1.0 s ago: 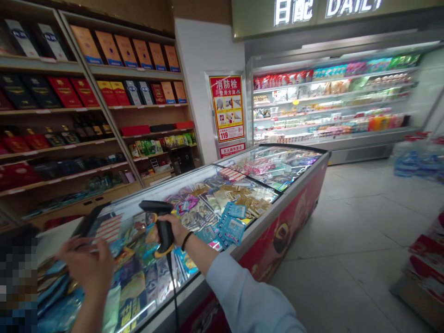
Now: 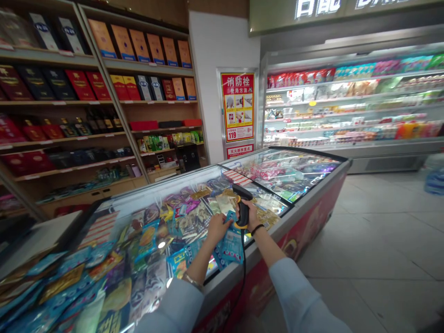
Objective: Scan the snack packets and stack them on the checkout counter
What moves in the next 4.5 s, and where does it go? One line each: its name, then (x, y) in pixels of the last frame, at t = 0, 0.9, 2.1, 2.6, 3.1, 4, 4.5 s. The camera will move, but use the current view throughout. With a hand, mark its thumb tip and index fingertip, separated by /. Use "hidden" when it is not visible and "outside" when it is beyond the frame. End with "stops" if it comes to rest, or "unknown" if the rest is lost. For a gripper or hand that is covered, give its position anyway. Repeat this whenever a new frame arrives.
black and yellow barcode scanner: (243, 205) (239, 208) (225, 204) (227, 205) (226, 209) (228, 206) (175, 218)
blue snack packet: (230, 219) (190, 194) (182, 199) (184, 198) (179, 199) (180, 198) (74, 224)
left hand: (231, 220)/(227, 221) (189, 202)/(187, 198) (190, 203)/(185, 198) (188, 202)/(184, 201) (184, 201)/(181, 203) (186, 201)/(185, 201) (88, 225)/(94, 217)
right hand: (243, 200)/(239, 203) (237, 202)/(231, 204) (223, 200)/(218, 201) (224, 200)/(220, 202) (223, 203)/(219, 205) (228, 202)/(222, 205) (173, 213)/(168, 216)

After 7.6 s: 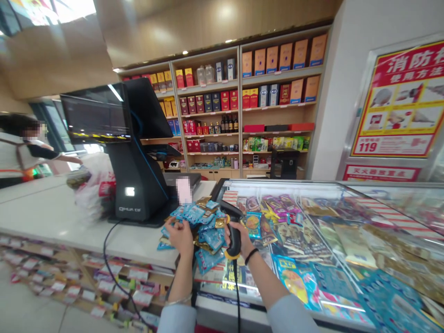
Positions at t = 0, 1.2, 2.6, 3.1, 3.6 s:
black and yellow barcode scanner: (234, 231) (234, 229) (233, 229) (263, 228) (303, 228)
left hand: (184, 221)/(175, 217) (184, 221)/(176, 218) (188, 219)/(180, 215) (192, 221)/(181, 213) (235, 207)/(225, 195)

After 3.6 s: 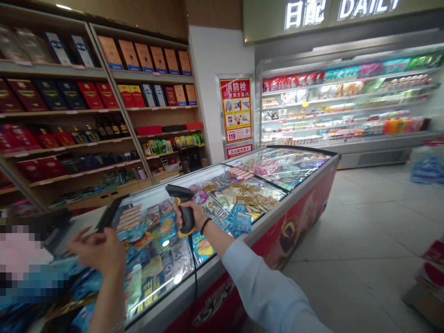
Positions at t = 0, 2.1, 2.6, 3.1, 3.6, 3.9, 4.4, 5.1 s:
black and yellow barcode scanner: (185, 209) (223, 192) (215, 194) (214, 194) (212, 191) (189, 205) (143, 234) (144, 237)
gold snack packet: hidden (188, 184) (177, 185) (176, 185) (165, 185) (125, 210) (19, 285) (32, 287)
left hand: (120, 227)/(98, 222) (178, 189)/(178, 188) (167, 190)/(167, 190) (167, 192)/(168, 191) (151, 197)/(152, 194) (102, 224)/(103, 223) outside (15, 303)/outside
right hand: (181, 203)/(180, 209) (218, 188)/(219, 190) (209, 194)/(212, 193) (209, 194)/(211, 194) (207, 191)/(206, 192) (184, 204)/(184, 207) (138, 230)/(138, 239) (140, 233)/(140, 242)

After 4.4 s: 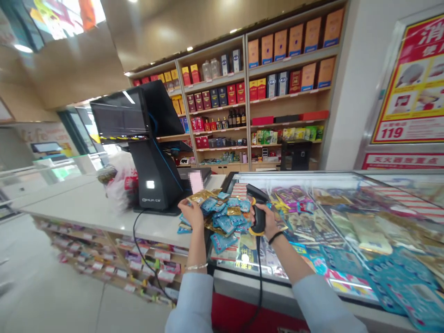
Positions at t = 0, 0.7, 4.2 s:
black and yellow barcode scanner: (259, 210) (257, 213) (374, 211)
left hand: (192, 201)/(188, 198) (198, 206)/(191, 202) (266, 185)/(250, 178)
right hand: (256, 205)/(254, 212) (256, 207)/(253, 214) (370, 204)/(357, 201)

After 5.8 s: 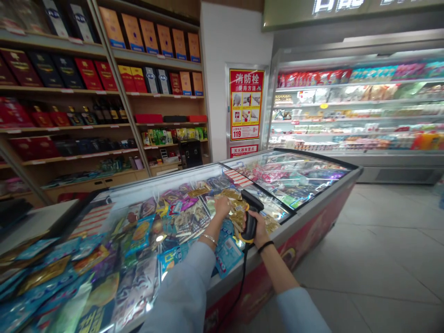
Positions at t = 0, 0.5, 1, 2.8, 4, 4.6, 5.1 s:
black and yellow barcode scanner: hidden (240, 214) (208, 213) (156, 234) (38, 297) (46, 291) (87, 281)
gold snack packet: (230, 196) (192, 198) (163, 197) (98, 215) outside outside outside
left hand: (232, 206)/(229, 203) (178, 198)/(178, 198) (143, 196)/(141, 199) (59, 230)/(71, 221) outside outside outside

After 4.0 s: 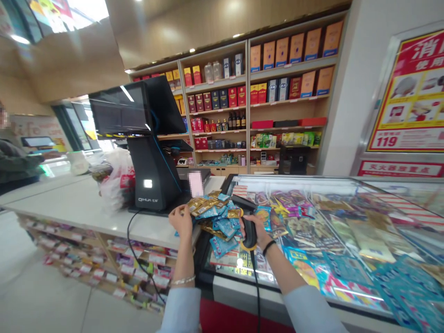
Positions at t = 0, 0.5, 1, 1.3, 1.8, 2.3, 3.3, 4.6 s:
black and yellow barcode scanner: (248, 223) (250, 222) (275, 231) (335, 236) outside outside (440, 248) (386, 232)
blue snack packet: hidden hidden hidden hidden hidden (390, 273) (324, 200) (283, 189)
left hand: (184, 207)/(185, 207) (214, 215)/(209, 210) (220, 214)/(213, 208) (264, 210)/(256, 203) (348, 223)/(345, 216) (387, 269)/(377, 266) (318, 191)/(316, 189) (281, 181)/(281, 179)
right hand: (243, 216)/(243, 225) (247, 215)/(244, 219) (270, 225)/(268, 230) (331, 233)/(324, 230) outside outside (428, 239)/(422, 237) (375, 232)/(373, 229)

